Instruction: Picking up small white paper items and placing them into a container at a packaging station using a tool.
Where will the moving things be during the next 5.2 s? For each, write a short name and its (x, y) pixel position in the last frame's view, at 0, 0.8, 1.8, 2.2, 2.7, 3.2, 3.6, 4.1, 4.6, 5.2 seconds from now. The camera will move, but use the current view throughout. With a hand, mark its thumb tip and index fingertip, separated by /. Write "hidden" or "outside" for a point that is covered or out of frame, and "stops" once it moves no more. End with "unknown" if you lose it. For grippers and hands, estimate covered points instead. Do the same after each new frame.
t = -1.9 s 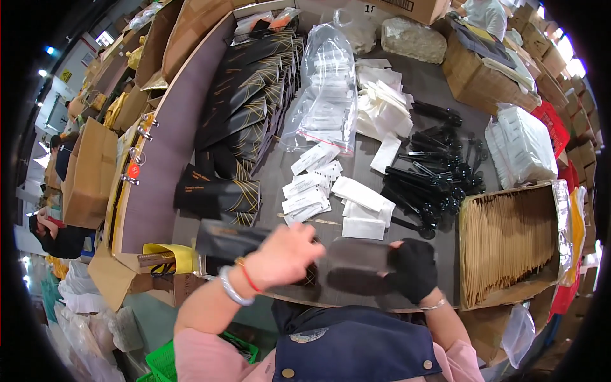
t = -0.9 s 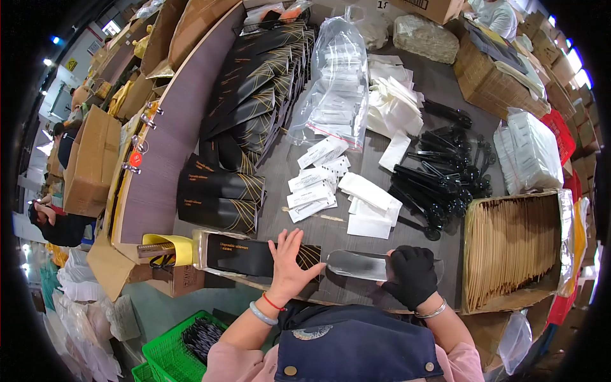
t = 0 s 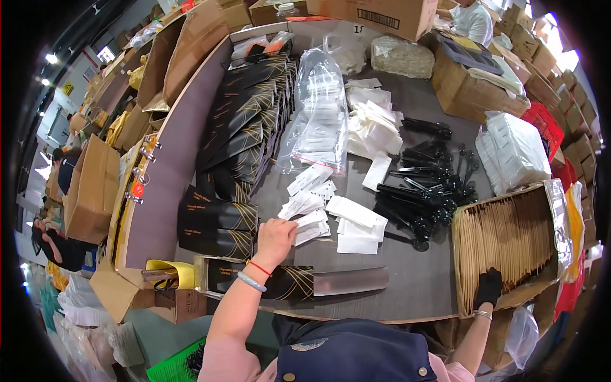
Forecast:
curved metal guide scoop: (344, 282) (344, 282) (344, 282) (344, 282) (351, 279) (372, 270) (366, 284) (350, 281) stops
black and gold paper sleeve: (265, 281) (265, 281) (259, 281) (265, 281) (279, 278) (218, 222) stops
white sachet and folded napkin: (307, 222) (359, 271) (341, 287) (337, 286) hidden hidden hidden hidden hidden hidden
white sachet and folded napkin: hidden hidden hidden hidden hidden hidden hidden (307, 225) (351, 215) (367, 231)
wooden chopsticks: hidden (388, 220) (354, 281) (337, 284) hidden hidden hidden hidden hidden hidden
black plastic spoon: (407, 241) (400, 239) (347, 272) (335, 276) hidden hidden hidden hidden hidden hidden
left hand: (295, 232)/(293, 226) (344, 277)/(343, 264) (317, 310)/(322, 282) (320, 301)/(320, 269) (331, 290)/(345, 270) (293, 267)/(285, 246) (317, 283)/(293, 254) (300, 243)/(296, 234) (344, 220)/(346, 204) (347, 249)/(344, 237)
right hand: (484, 272)/(490, 268) (407, 246)/(410, 238) (388, 284)/(379, 271) (366, 289)/(355, 280) (348, 293)/(354, 272) (381, 290)/(393, 263) (372, 299)/(379, 271) (430, 264)/(440, 252) (479, 277)/(482, 275) (423, 258)/(424, 255)

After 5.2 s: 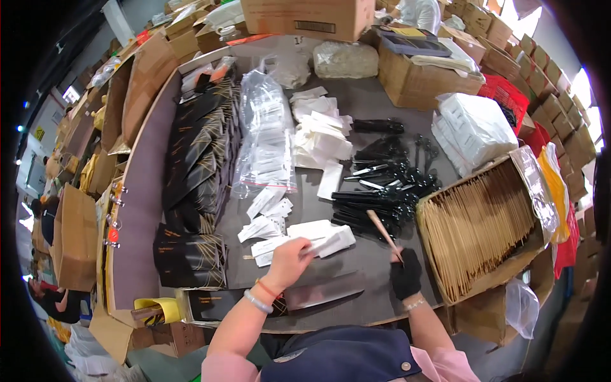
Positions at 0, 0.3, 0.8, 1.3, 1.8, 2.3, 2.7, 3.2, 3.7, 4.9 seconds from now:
curved metal guide scoop: (319, 292) (319, 292) (319, 292) (319, 292) (319, 292) (319, 292) (319, 292) (344, 277) (342, 287) (321, 293)
black and gold paper sleeve: (229, 304) (229, 304) (229, 304) (229, 304) (232, 307) (233, 308) (250, 305) (218, 283) (183, 232) (183, 232)
white sachet and folded napkin: (327, 242) (318, 295) (317, 293) (317, 295) (308, 301) (304, 308) hidden hidden hidden hidden
wooden chopsticks: (385, 235) (348, 235) (341, 229) (333, 259) (320, 286) (311, 301) (319, 295) hidden hidden hidden
black plastic spoon: hidden hidden hidden (332, 277) (315, 291) (306, 294) hidden hidden hidden hidden
left hand: (311, 262)/(306, 252) (305, 305)/(306, 295) (301, 307)/(304, 299) (307, 325)/(306, 304) (293, 321)/(285, 298) (290, 321)/(282, 293) (305, 313)/(304, 284) (263, 295)/(269, 286) (290, 301)/(262, 279) (271, 249)/(269, 247)
right hand: (391, 256)/(393, 253) (376, 247)/(377, 237) (372, 239)/(374, 231) (354, 277)/(360, 273) (352, 288)/(346, 277) (335, 298)/(327, 290) (328, 298)/(328, 292) (347, 297)/(352, 269) (344, 304)/(346, 277) (462, 252)/(470, 245)

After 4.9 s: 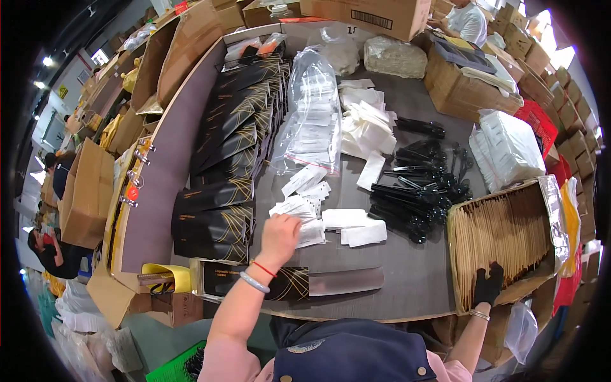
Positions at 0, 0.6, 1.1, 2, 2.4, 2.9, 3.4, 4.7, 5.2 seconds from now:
curved metal guide scoop: (339, 282) (339, 282) (339, 282) (339, 282) (339, 282) (350, 281) (368, 277) (346, 282) (346, 282)
black and gold paper sleeve: (250, 281) (250, 281) (250, 281) (254, 283) (271, 284) (276, 285) (213, 199) stops
white sachet and folded napkin: (307, 229) (362, 231) (347, 282) (334, 288) (336, 287) hidden hidden hidden hidden
white sachet and folded napkin: hidden hidden hidden hidden hidden hidden hidden (305, 230) (355, 234)
wooden chopsticks: hidden hidden (393, 215) (328, 271) (336, 285) hidden hidden hidden hidden
left hand: (304, 229)/(302, 227) (353, 248)/(352, 239) (329, 292)/(335, 279) (314, 313)/(321, 290) (322, 301)/(324, 271) (323, 297)/(336, 283) (306, 281)/(286, 255) (299, 248)/(295, 242) (342, 247)/(342, 234)
right hand: (480, 267)/(489, 261) (478, 274)/(483, 268) (412, 240)/(417, 231) (358, 281)/(359, 270) (352, 291)/(346, 280) (351, 296)/(355, 273) (368, 293)/(377, 267) (457, 259)/(470, 251) (476, 270)/(480, 267)

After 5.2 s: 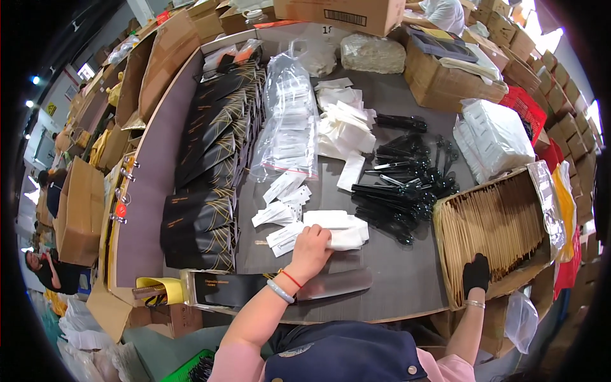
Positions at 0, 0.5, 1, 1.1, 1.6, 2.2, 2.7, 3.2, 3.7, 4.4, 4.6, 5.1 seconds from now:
curved metal guide scoop: (328, 285) (328, 285) (328, 285) (328, 285) (328, 285) (328, 285) (338, 282) (354, 278) (313, 286) (330, 283) stops
black and gold paper sleeve: (241, 289) (241, 289) (241, 289) (241, 289) (244, 291) (257, 291) (258, 291) (199, 212) stops
white sachet and folded napkin: (341, 236) (335, 283) (333, 285) (333, 286) (320, 290) hidden hidden hidden hidden hidden hidden hidden
white sachet and folded napkin: hidden hidden hidden hidden hidden hidden hidden hidden hidden (320, 220) (327, 222) (332, 284)
wooden chopsticks: hidden (386, 224) (388, 224) (367, 251) (352, 271) (336, 288) hidden hidden hidden hidden hidden hidden
black plastic spoon: hidden hidden hidden hidden (332, 281) (319, 280) hidden hidden hidden hidden hidden hidden
left hand: (329, 250)/(328, 237) (319, 287)/(321, 272) (314, 314)/(320, 294) (314, 316)/(319, 294) (304, 312)/(307, 288) (311, 306)/(313, 276) (306, 294)/(317, 283) (301, 289)/(276, 263) (299, 278)/(279, 252) (314, 231)/(314, 217) (317, 232)/(315, 218) (320, 286)/(321, 275)
right hand: (469, 263)/(474, 260) (402, 244)/(408, 233) (406, 239)/(406, 234) (389, 260)/(389, 255) (375, 277)/(368, 267) (357, 288)/(356, 281) (345, 296)/(348, 269) (362, 294)/(370, 267) (322, 299)/(322, 269) (468, 264)/(471, 267) (479, 262)/(483, 259) (402, 245)/(409, 234)

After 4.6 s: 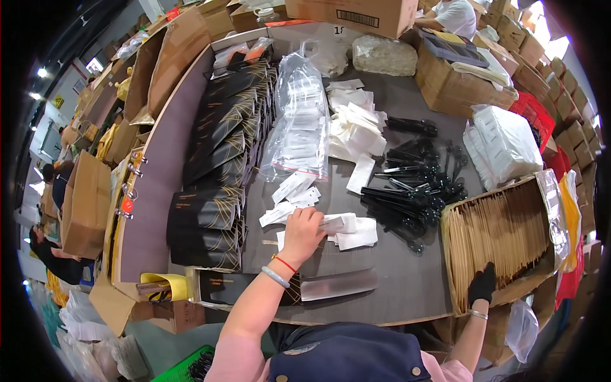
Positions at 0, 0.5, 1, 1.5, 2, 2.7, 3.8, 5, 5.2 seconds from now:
curved metal guide scoop: (332, 285) (332, 285) (332, 285) (332, 285) (332, 285) (356, 279) (336, 286) stops
black and gold paper sleeve: (241, 287) (241, 287) (241, 287) (241, 289) (257, 287) (200, 209) stops
white sachet and folded napkin: (334, 223) (337, 285) (336, 286) (324, 287) hidden hidden hidden hidden hidden
white sachet and folded napkin: hidden hidden hidden hidden hidden hidden (322, 232) (336, 286) (337, 285)
wooden chopsticks: hidden (393, 224) (365, 263) (336, 288) hidden hidden hidden hidden hidden
wooden chopsticks: hidden hidden hidden hidden hidden hidden hidden (372, 216) (348, 246)
black plastic spoon: hidden hidden (352, 280) (332, 278) hidden hidden hidden hidden hidden
black plastic spoon: hidden hidden hidden hidden hidden hidden hidden (375, 233) (356, 262)
left hand: (324, 233)/(322, 219) (325, 287)/(326, 276) (316, 314)/(321, 296) (304, 305)/(300, 278) (323, 294)/(330, 270) (303, 288)/(280, 262) (315, 239)/(314, 230) (328, 289)/(333, 275) (321, 309)/(328, 290)
right hand: (483, 268)/(488, 266) (408, 249)/(415, 238) (381, 278)/(383, 276) (366, 288)/(354, 277) (332, 295)/(337, 280) (367, 296)/(376, 269) (475, 269)/(480, 266) (395, 243)/(399, 240) (379, 266)/(381, 262)

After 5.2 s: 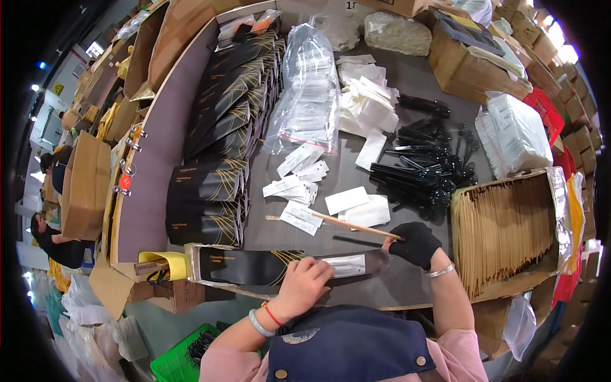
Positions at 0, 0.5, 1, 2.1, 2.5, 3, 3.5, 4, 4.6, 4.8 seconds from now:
curved metal guide scoop: (350, 265) (350, 265) (350, 265) (374, 246) (362, 266) (322, 268) (341, 269) stops
black and gold paper sleeve: (250, 266) (249, 269) (248, 268) (201, 207) stops
white sachet and folded napkin: (343, 265) (335, 271) (329, 271) hidden hidden hidden hidden hidden hidden hidden
white sachet and folded napkin: hidden hidden hidden hidden hidden hidden (310, 213) (346, 199) (345, 269) (348, 269)
wooden chopsticks: (355, 225) (340, 248) (345, 271) hidden hidden hidden hidden hidden hidden hidden
wooden chopsticks: hidden hidden hidden hidden hidden hidden hidden (510, 225) (384, 172) (384, 172)
black plastic spoon: (363, 243) (337, 260) (340, 263) hidden hidden hidden hidden hidden hidden hidden
left hand: (325, 290)/(334, 271) (317, 294)/(324, 275) (306, 289)/(308, 263) (251, 221)/(254, 213) (310, 270)/(283, 241) (309, 268)/(285, 238) (302, 220)/(303, 211) (339, 213)/(335, 196) (333, 270)/(338, 254) (326, 277)/(334, 267)
right hand: (387, 248)/(389, 244) (371, 262)/(370, 250) (385, 273)/(372, 263) (381, 268)/(394, 241) (370, 284)/(375, 255) (325, 287)/(326, 257) (482, 258)/(490, 253) (491, 261)/(498, 256) (414, 184)/(416, 181) (416, 180)/(418, 179)

